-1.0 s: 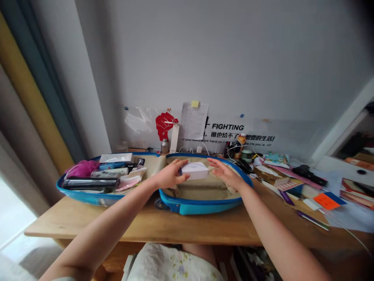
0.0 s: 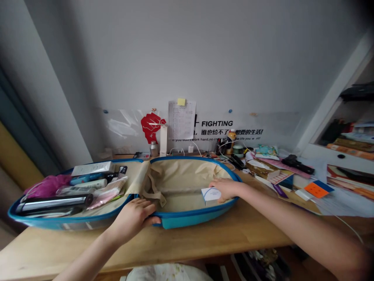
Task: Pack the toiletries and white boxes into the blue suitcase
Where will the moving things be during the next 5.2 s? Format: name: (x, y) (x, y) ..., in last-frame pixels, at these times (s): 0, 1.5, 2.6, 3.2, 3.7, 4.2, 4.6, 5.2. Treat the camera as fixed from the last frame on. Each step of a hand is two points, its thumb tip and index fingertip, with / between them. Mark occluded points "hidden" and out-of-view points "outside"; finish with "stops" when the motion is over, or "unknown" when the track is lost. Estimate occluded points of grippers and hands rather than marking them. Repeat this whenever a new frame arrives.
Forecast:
long white box: (92, 169) hidden (188, 197) (186, 198) (182, 197) stops
long glossy dark case: (55, 203) (55, 203) (55, 203) (55, 203) (55, 203) (55, 203) (68, 201) (171, 186)
right hand: (217, 207)/(208, 190) (237, 188)/(226, 177) (233, 200)/(222, 187) stops

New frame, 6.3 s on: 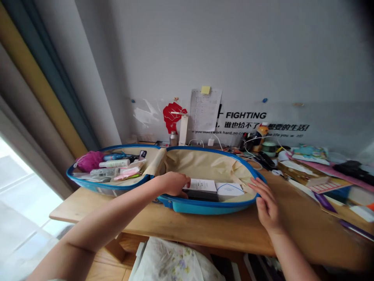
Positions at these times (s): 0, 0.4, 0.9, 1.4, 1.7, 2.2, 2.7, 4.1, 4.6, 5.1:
slim white bottle: (115, 163) (115, 163) (115, 163) (115, 163) (120, 159) (184, 159) hidden (182, 170) stops
blue bottle: (115, 158) (115, 158) (115, 158) (115, 158) (115, 158) (115, 158) (115, 158) (116, 159) (200, 157) (220, 175)
left hand: (186, 198)/(187, 187) (180, 188)/(182, 185) (109, 156)/(114, 149) (116, 167)/(118, 161) (114, 164)/(118, 158) (178, 167)/(182, 158) unknown

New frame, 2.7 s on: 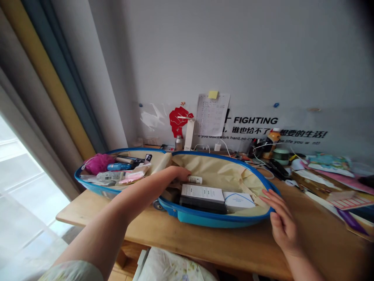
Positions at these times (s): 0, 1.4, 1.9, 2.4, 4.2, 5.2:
blue bottle: (119, 167) (122, 163) (208, 165) (228, 184) (222, 184) (222, 184)
small clear bottle: hidden hidden hidden hidden (118, 162) (197, 173)

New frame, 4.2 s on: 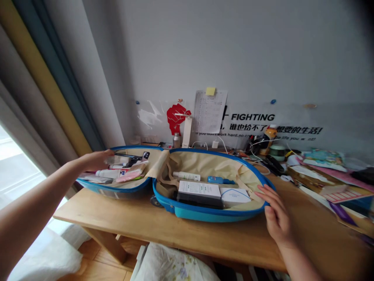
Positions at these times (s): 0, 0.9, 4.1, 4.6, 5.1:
small clear bottle: (115, 160) (195, 170) (190, 170) stops
toothpaste tube: hidden hidden (203, 157) (227, 174) (225, 175)
left hand: (110, 164)/(116, 158) (187, 172)/(191, 167) (193, 158)/(193, 153) (217, 175)/(216, 170) (218, 172)/(215, 172)

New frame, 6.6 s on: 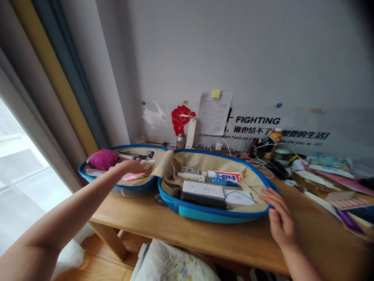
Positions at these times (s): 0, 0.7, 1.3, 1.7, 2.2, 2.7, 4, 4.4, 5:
pack of cotton swabs: (144, 165) (220, 182) (240, 196) (242, 197) (242, 201) (243, 202) (239, 200) stops
pink sponge in clear wrapper: (133, 176) (133, 176) (133, 176) (133, 176) (133, 176) (133, 176) (137, 173) (156, 176) (195, 183)
left hand: (149, 171)/(142, 160) (217, 190)/(215, 171) (232, 206)/(234, 189) (231, 209)/(238, 192) (237, 211)/(242, 198) (237, 210)/(248, 203) (138, 180)/(136, 170) unknown

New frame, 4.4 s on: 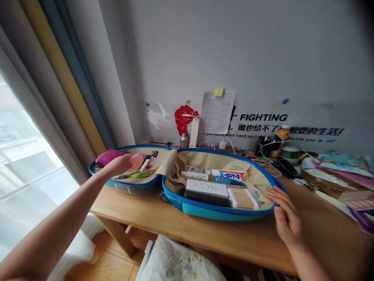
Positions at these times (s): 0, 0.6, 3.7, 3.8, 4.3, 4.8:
pink sponge in clear wrapper: (160, 175) (197, 181) (196, 193) stops
small translucent white case: hidden hidden hidden (133, 151) (198, 171) (197, 179)

